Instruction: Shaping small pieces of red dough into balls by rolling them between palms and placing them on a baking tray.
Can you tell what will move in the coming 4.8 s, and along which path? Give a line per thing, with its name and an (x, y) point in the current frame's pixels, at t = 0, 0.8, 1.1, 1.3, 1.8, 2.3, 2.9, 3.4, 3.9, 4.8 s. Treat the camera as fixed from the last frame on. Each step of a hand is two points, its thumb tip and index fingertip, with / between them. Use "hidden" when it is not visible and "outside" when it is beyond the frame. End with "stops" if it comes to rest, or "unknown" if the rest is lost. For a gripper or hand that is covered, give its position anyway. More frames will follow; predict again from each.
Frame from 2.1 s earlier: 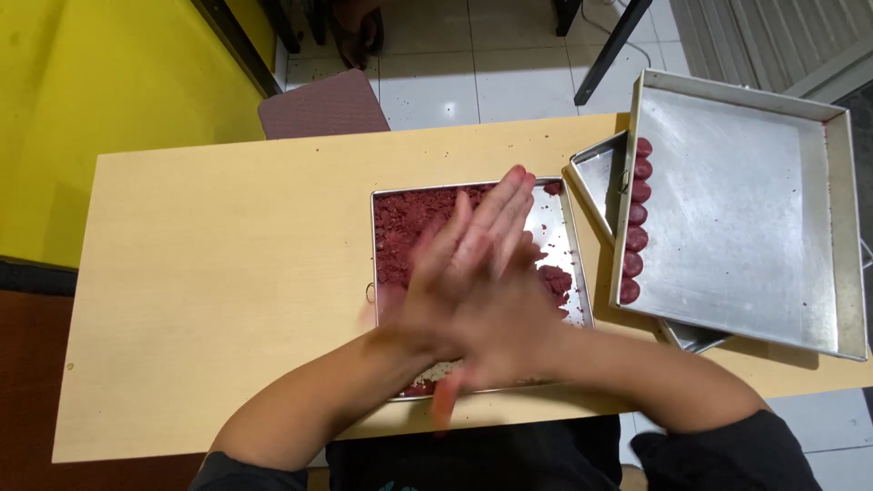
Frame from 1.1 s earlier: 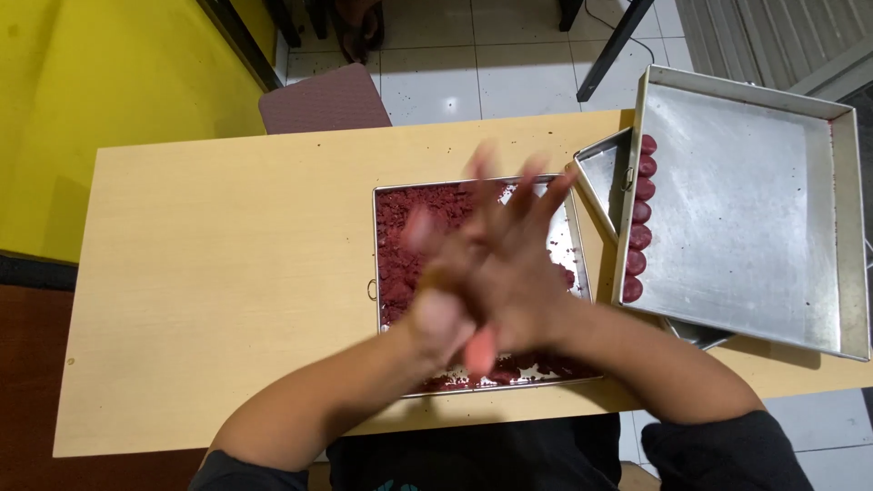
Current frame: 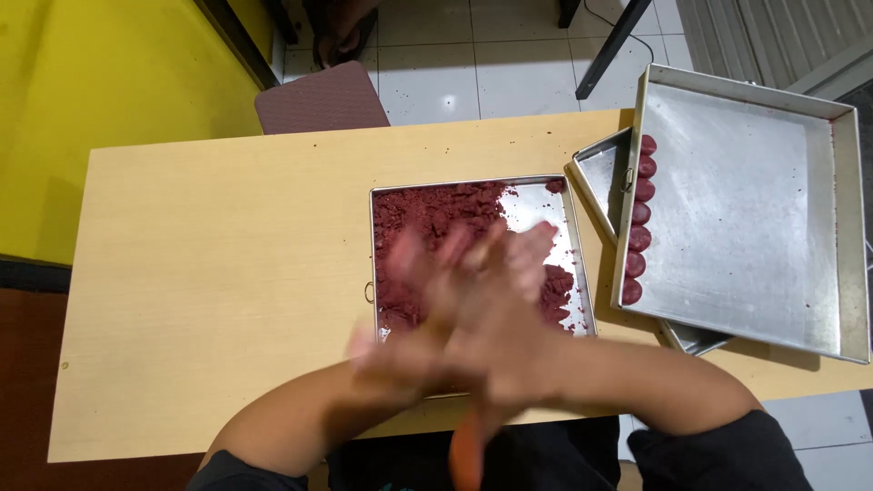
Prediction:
red dough ball: hidden (487, 271) (430, 247) (412, 248) (415, 252) (425, 265) (398, 280) (389, 278) (396, 272) (672, 112)
left hand: (461, 241)/(500, 190) (473, 211)/(548, 195) (409, 164)/(498, 139) (394, 159)/(490, 130) (402, 161)/(493, 130) (402, 166)/(491, 136) (374, 148)/(482, 101) (346, 150)/(470, 102) (356, 146)/(471, 103) (429, 232)/(442, 200)
right hand: (465, 468)/(390, 317) (534, 344)/(452, 227) (470, 314)/(437, 220) (456, 345)/(414, 241) (486, 348)/(426, 227) (438, 278)/(442, 255) (479, 384)/(409, 259) (480, 414)/(397, 276) (506, 390)/(418, 263) (675, 101)/(675, 95)

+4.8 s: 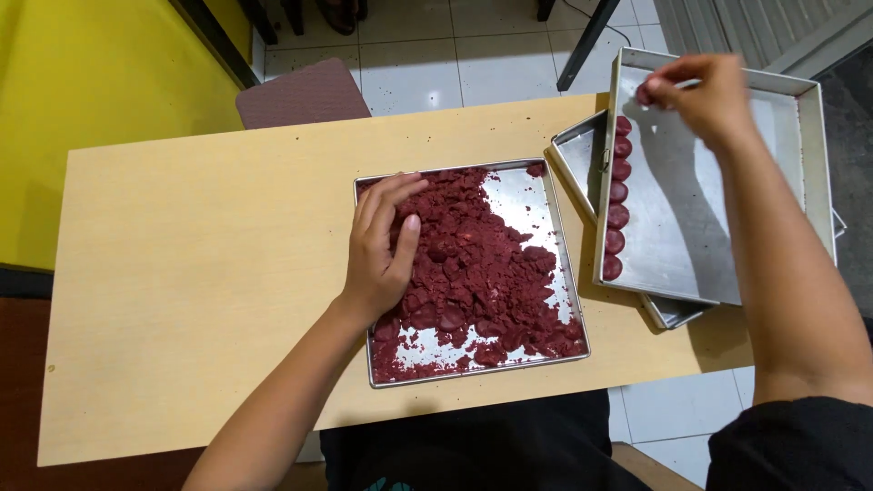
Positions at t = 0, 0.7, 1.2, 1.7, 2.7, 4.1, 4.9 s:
red dough ball: (645, 94) (619, 99) stops
red dough ball: hidden hidden hidden (475, 216) (467, 199) (457, 226) (480, 206)
left hand: (414, 217)/(426, 186) (387, 218)/(411, 188) (376, 220)/(401, 187) (374, 221)/(399, 186) (380, 227)/(409, 193) (383, 229)/(413, 196) (383, 231)/(414, 197)
right hand: (649, 85)/(649, 80) (551, 180)/(524, 154) (445, 285)/(440, 251) (470, 200)/(457, 203) (481, 162)/(445, 174) (464, 184)/(432, 203) (487, 162)/(451, 186)

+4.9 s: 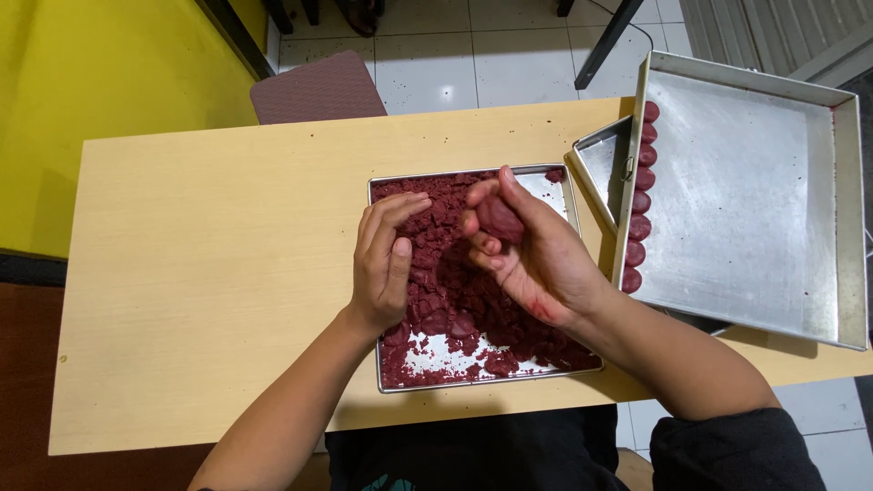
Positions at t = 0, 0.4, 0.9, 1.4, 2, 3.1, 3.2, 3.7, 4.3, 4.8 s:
red dough ball: (499, 218) (524, 231) (474, 247) (483, 226) (518, 222) (539, 212) (538, 213) (510, 226) (505, 214) (517, 205)
left hand: (397, 240)/(430, 205) (400, 241)/(432, 206) (403, 235)/(440, 200) (509, 257)/(513, 213) (509, 240)/(515, 218) (514, 249)/(498, 147) (516, 243)/(515, 158) (510, 227)/(514, 157) (514, 238)/(514, 182) (503, 215)/(507, 179)
right hand: (509, 174)/(469, 196) (548, 162)/(519, 239) (462, 265)/(444, 236) (502, 250)/(492, 216) (533, 253)/(530, 201) (534, 232)/(517, 185) (525, 236)/(518, 195) (516, 238)/(493, 193) (518, 213)/(510, 203) (532, 212)/(536, 182)

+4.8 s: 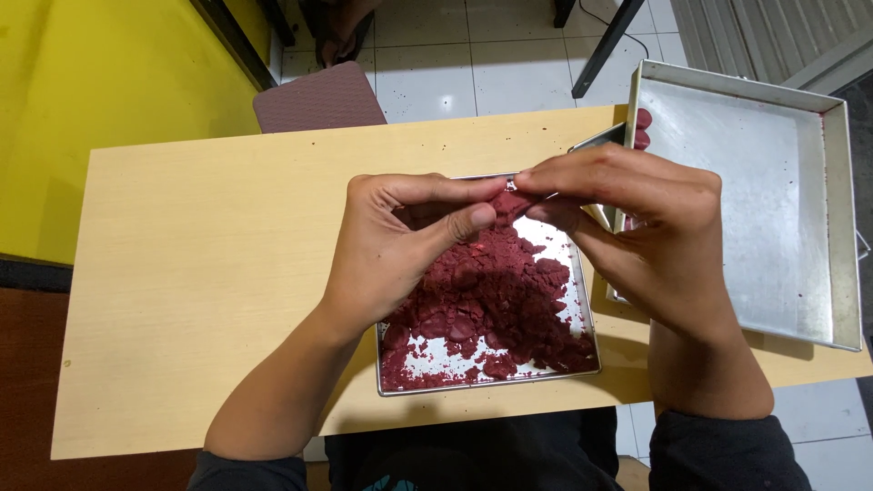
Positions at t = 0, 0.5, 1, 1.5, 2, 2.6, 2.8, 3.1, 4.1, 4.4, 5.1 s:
red dough ball: (509, 205) (507, 188) (500, 185) (499, 212) (484, 198) (490, 218) (486, 207) (494, 217) (507, 200) (540, 181) (482, 236)
left hand: (495, 214)/(499, 180) (488, 201)/(498, 163) (493, 202)/(495, 161) (499, 219)/(508, 190) (478, 203)/(485, 171) (492, 219)/(492, 200) (493, 213)/(489, 191) (494, 220)/(491, 198) (473, 224)/(495, 182) (463, 213)/(505, 168) (419, 178)/(458, 128)
right hand: (523, 211)/(526, 183) (520, 196)/(525, 166) (516, 195)/(511, 173) (521, 210)/(525, 195) (515, 213)/(509, 202) (500, 214)/(493, 198) (497, 227)/(494, 192) (505, 213)/(499, 200) (503, 179)/(511, 172) (507, 186)/(533, 155) (471, 263)/(465, 233)

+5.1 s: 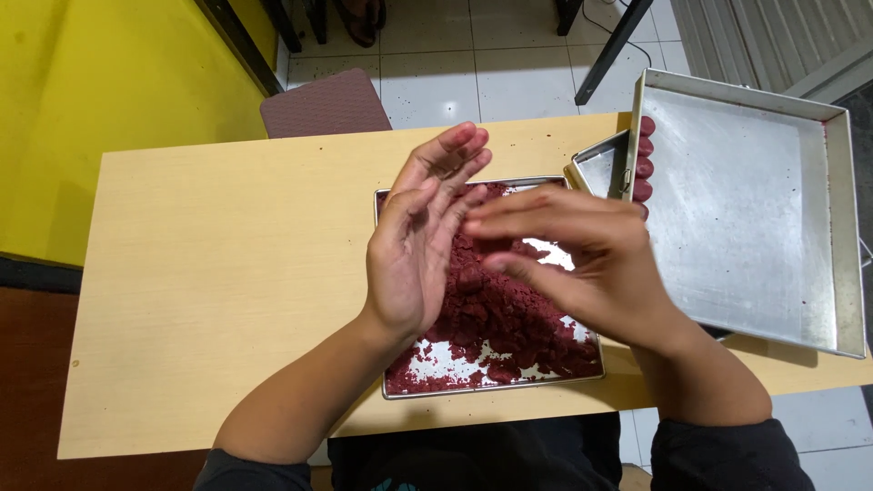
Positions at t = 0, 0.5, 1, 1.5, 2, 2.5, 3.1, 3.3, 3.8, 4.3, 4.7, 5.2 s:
red dough ball: (491, 240) (551, 154) (514, 188) (512, 198) (513, 205) (504, 184) hidden hidden hidden hidden hidden hidden
left hand: (429, 183)/(467, 134) (389, 162)/(405, 113) (399, 164)/(406, 117) (421, 172)/(428, 134) (416, 171)/(422, 133) (421, 175)/(441, 128) (421, 274)/(431, 181) (459, 289)/(483, 190) (455, 299)/(477, 161) (456, 269)/(485, 175) (455, 190)/(532, 172) (453, 186)/(540, 176)
right hand: (480, 267)/(475, 236) (532, 156)/(524, 145) (516, 196)/(515, 196) (519, 200)/(512, 206) (512, 212)/(498, 218) (503, 204)/(495, 184) (416, 355)/(389, 249) (450, 304)/(410, 186) (452, 346)/(410, 188) (443, 398)/(386, 226) (426, 451)/(350, 291) (475, 293)/(445, 241)

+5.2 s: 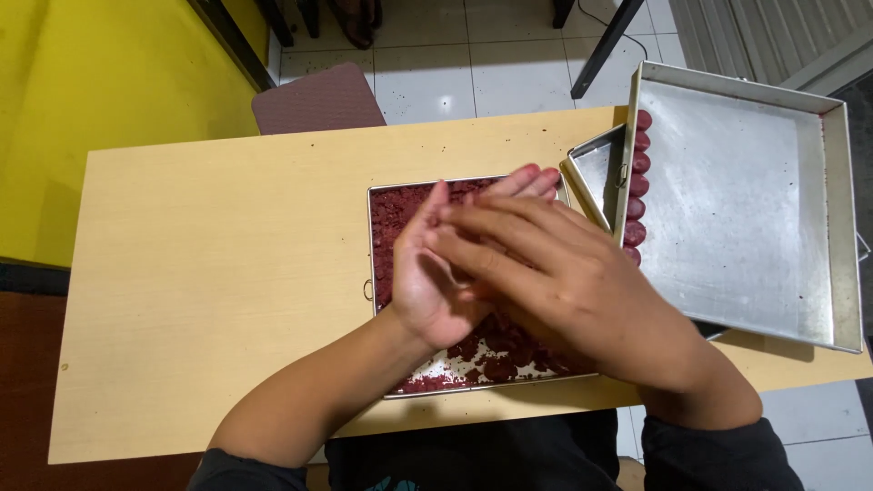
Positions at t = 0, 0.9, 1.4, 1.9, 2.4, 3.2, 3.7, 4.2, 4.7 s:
red dough ball: hidden (559, 156) (553, 178) (632, 151) (586, 162) (508, 180) (531, 183) stops
small crumbly red dough clump: hidden hidden hidden hidden (426, 216) (484, 198) (489, 204) (490, 203) hidden
left hand: (446, 185)/(534, 174) (457, 186)/(481, 147) (440, 178)/(450, 181) (442, 224)/(436, 208) (443, 226)/(452, 198) (488, 215)/(485, 161) (491, 223)/(490, 177) (490, 222)/(489, 182) (462, 225)/(476, 198)
right hand: (468, 295)/(436, 242) (558, 173)/(552, 130) (558, 191)/(566, 155) (608, 162)/(633, 133) (579, 179)/(567, 157) (481, 212)/(479, 178) (497, 200)/(489, 181) (503, 198)/(492, 178) (531, 180)/(508, 171)

